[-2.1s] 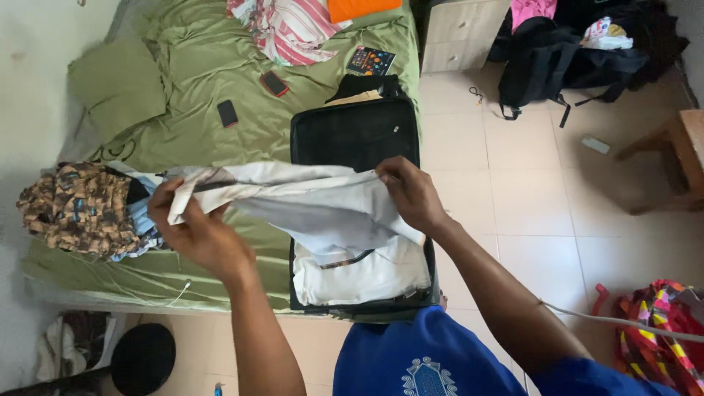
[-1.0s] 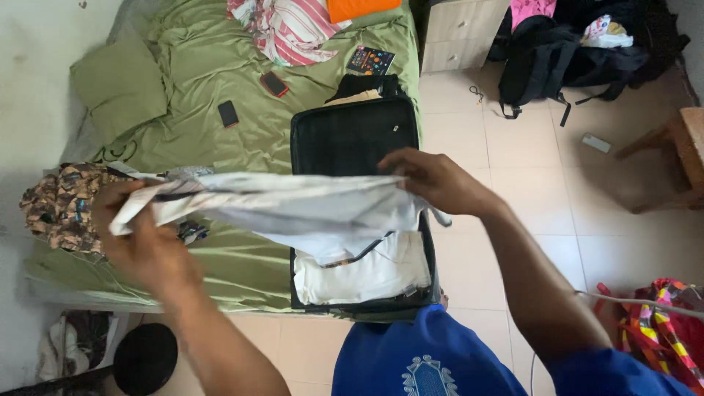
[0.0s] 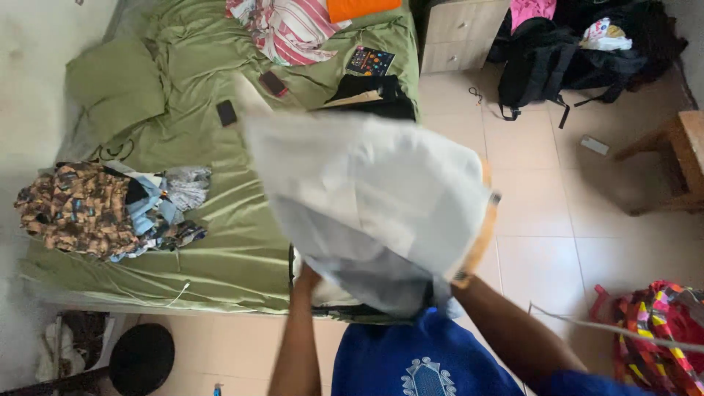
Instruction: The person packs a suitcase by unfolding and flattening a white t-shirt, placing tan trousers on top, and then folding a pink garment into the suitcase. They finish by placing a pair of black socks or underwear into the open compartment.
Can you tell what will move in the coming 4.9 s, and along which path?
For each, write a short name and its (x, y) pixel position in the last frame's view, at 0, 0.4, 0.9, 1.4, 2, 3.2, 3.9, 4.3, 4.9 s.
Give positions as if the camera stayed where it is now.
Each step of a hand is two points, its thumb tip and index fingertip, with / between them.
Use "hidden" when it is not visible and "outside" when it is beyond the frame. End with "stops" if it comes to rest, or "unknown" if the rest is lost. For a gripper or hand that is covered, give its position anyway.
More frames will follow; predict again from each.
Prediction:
white t-shirt: (368, 204) (370, 267) (344, 208) (346, 223) (335, 219) (313, 202) (360, 254) (365, 281) (336, 205)
left hand: (290, 219)/(298, 208) (318, 264)/(315, 254) (284, 234)/(282, 224) (270, 232)/(270, 218) (284, 237)/(267, 213) (277, 265)/(273, 249) (359, 326)/(361, 316) (337, 331)/(335, 324) (286, 265)/(289, 243)
right hand: (405, 227)/(391, 218) (404, 240)/(398, 231) (397, 195)/(398, 194) (396, 183)/(412, 152) (381, 190)/(377, 161) (382, 176)/(377, 170) (432, 270)/(425, 264) (421, 304)/(417, 297) (403, 230)/(397, 223)

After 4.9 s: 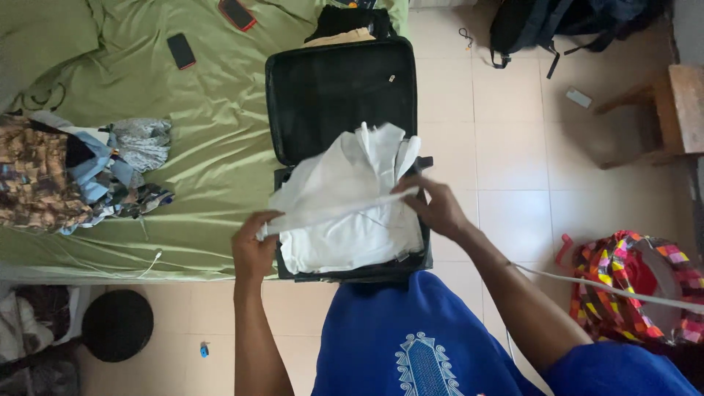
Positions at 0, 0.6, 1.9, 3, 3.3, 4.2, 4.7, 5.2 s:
white t-shirt: (341, 181) (345, 223) (333, 212) (329, 232) stops
tan trousers: (341, 37) (341, 37) (341, 37) (341, 37) (341, 37) (332, 66) (364, 41) (413, 19)
left hand: (275, 238)/(278, 214) (296, 240)/(292, 228) (303, 252)/(290, 241) (392, 266)/(386, 252) (350, 242)/(346, 239) (391, 138)/(389, 139) (398, 134)/(393, 138) (369, 180)/(367, 171)
right hand: (405, 200)/(399, 193) (391, 217)/(387, 208) (398, 204)/(390, 192) (400, 191)/(395, 182) (393, 113)/(390, 108) (355, 80)/(357, 71) (367, 49)/(356, 35) (420, 72)/(403, 39)

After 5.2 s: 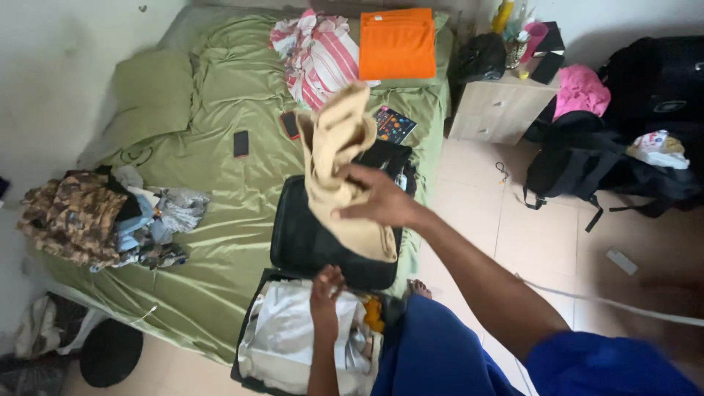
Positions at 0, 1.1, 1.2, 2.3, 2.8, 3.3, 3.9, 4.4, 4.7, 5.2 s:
tan trousers: (341, 176) (389, 351) (419, 362) outside outside (256, 386) (292, 355) (297, 356) (269, 326) (287, 318)
left hand: (323, 278)/(330, 268) (374, 326)/(365, 300) (401, 337)/(388, 307) (351, 370)/(362, 355) (242, 355)/(261, 331) (180, 351)/(172, 329) (214, 363)/(216, 348) (235, 350)/(240, 331) (219, 298)/(221, 266) (244, 327)/(244, 296)
right hand: (336, 218)/(333, 187) (375, 357)/(390, 309) (410, 347)/(419, 312) outside/(627, 392) outside/(493, 377) (430, 364)/(422, 350) (403, 364)/(390, 354) (385, 358)/(384, 354) (375, 330)/(381, 317) (356, 362)/(371, 347)

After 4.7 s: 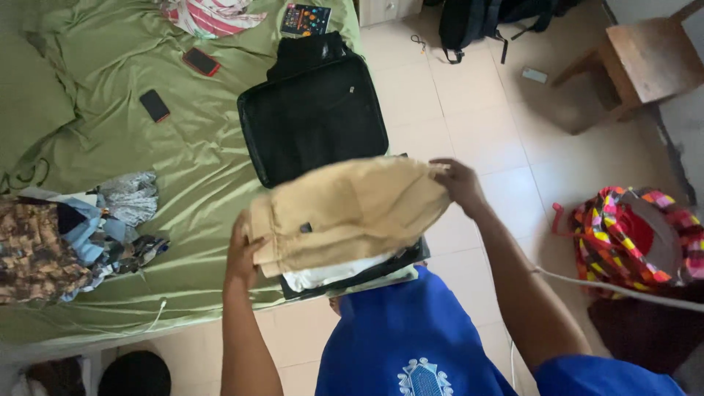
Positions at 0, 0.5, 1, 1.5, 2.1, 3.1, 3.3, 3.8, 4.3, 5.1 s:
tan trousers: (347, 212) (343, 223) (338, 227) (335, 212) (337, 214) (336, 218) (332, 204) (333, 200) (334, 204) (333, 208)
left hand: (265, 240)/(247, 213) (294, 270)/(276, 246) (293, 273)/(277, 258) (317, 252)/(298, 227) (321, 257)/(302, 233) (334, 231)/(317, 201) (325, 214)/(311, 194) (329, 209)/(316, 192) (325, 215)/(310, 195) (310, 234)/(295, 225)
right hand: (433, 177)/(431, 166) (414, 234)/(419, 218) (392, 235)/(400, 221) (381, 237)/(390, 214) (381, 232)/(390, 215) (359, 207)/(378, 184) (351, 203)/(372, 182) (358, 201)/(378, 181) (360, 198)/(379, 179) (365, 216)/(379, 198)

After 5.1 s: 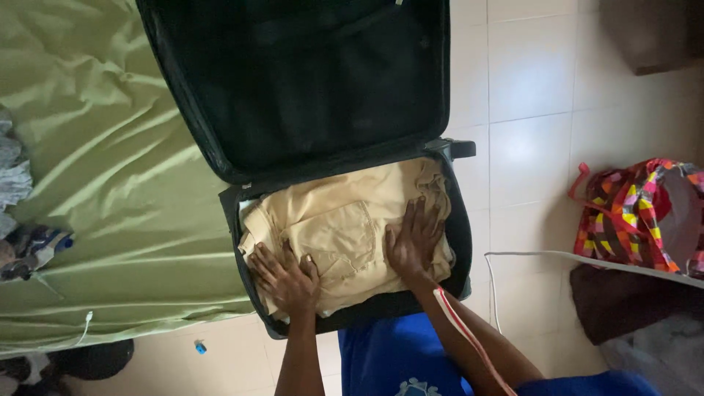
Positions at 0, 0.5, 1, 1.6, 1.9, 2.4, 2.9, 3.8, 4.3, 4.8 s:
left hand: (305, 254)/(283, 239) (312, 267)/(287, 249) (320, 314)/(299, 290) (421, 337)/(405, 309) (428, 367)/(409, 342) outside (428, 384)/(418, 363) (504, 294)/(493, 277) (550, 235)/(541, 222) (516, 192)/(506, 178)
right hand: (388, 227)/(413, 201) (392, 237)/(413, 206) (424, 274)/(420, 255) (450, 290)/(441, 278) (452, 297)/(442, 284) (459, 325)/(447, 305) (504, 342)/(495, 322) (648, 248)/(647, 223) (689, 202)/(692, 177) (670, 158)/(672, 135)

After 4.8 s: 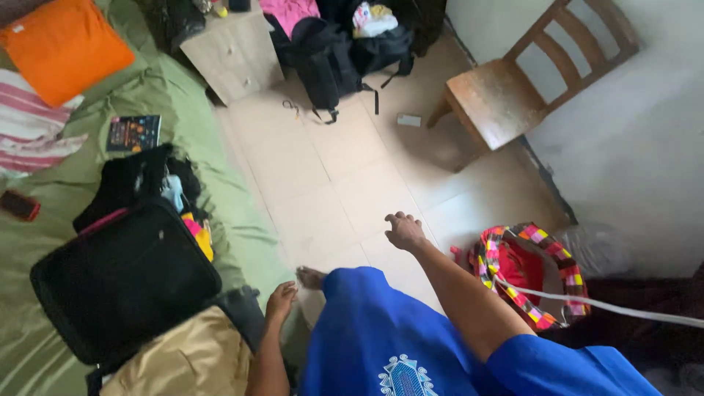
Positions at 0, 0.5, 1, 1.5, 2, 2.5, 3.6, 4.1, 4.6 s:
pink garment: (104, 220) (104, 220) (104, 220) (104, 220) (129, 181) (130, 187) (219, 293) (290, 363) outside
black suitcase: (154, 324) (154, 324) (154, 324) (154, 324) (165, 273) (178, 286) (175, 280) stops
left hand: (300, 282)/(298, 274) (241, 247)/(244, 241) (207, 300)/(209, 295) (190, 263)/(195, 265) (224, 187)/(218, 201) (220, 232)/(232, 232) (272, 321)/(264, 318) (332, 366)/(317, 372) outside
right hand: (386, 233)/(387, 218) (310, 196)/(310, 182) (257, 200)/(254, 189) (225, 185)/(224, 179) (188, 188)/(187, 186) (169, 193)/(166, 194) (188, 253)/(174, 274) (259, 320)/(250, 336) outside

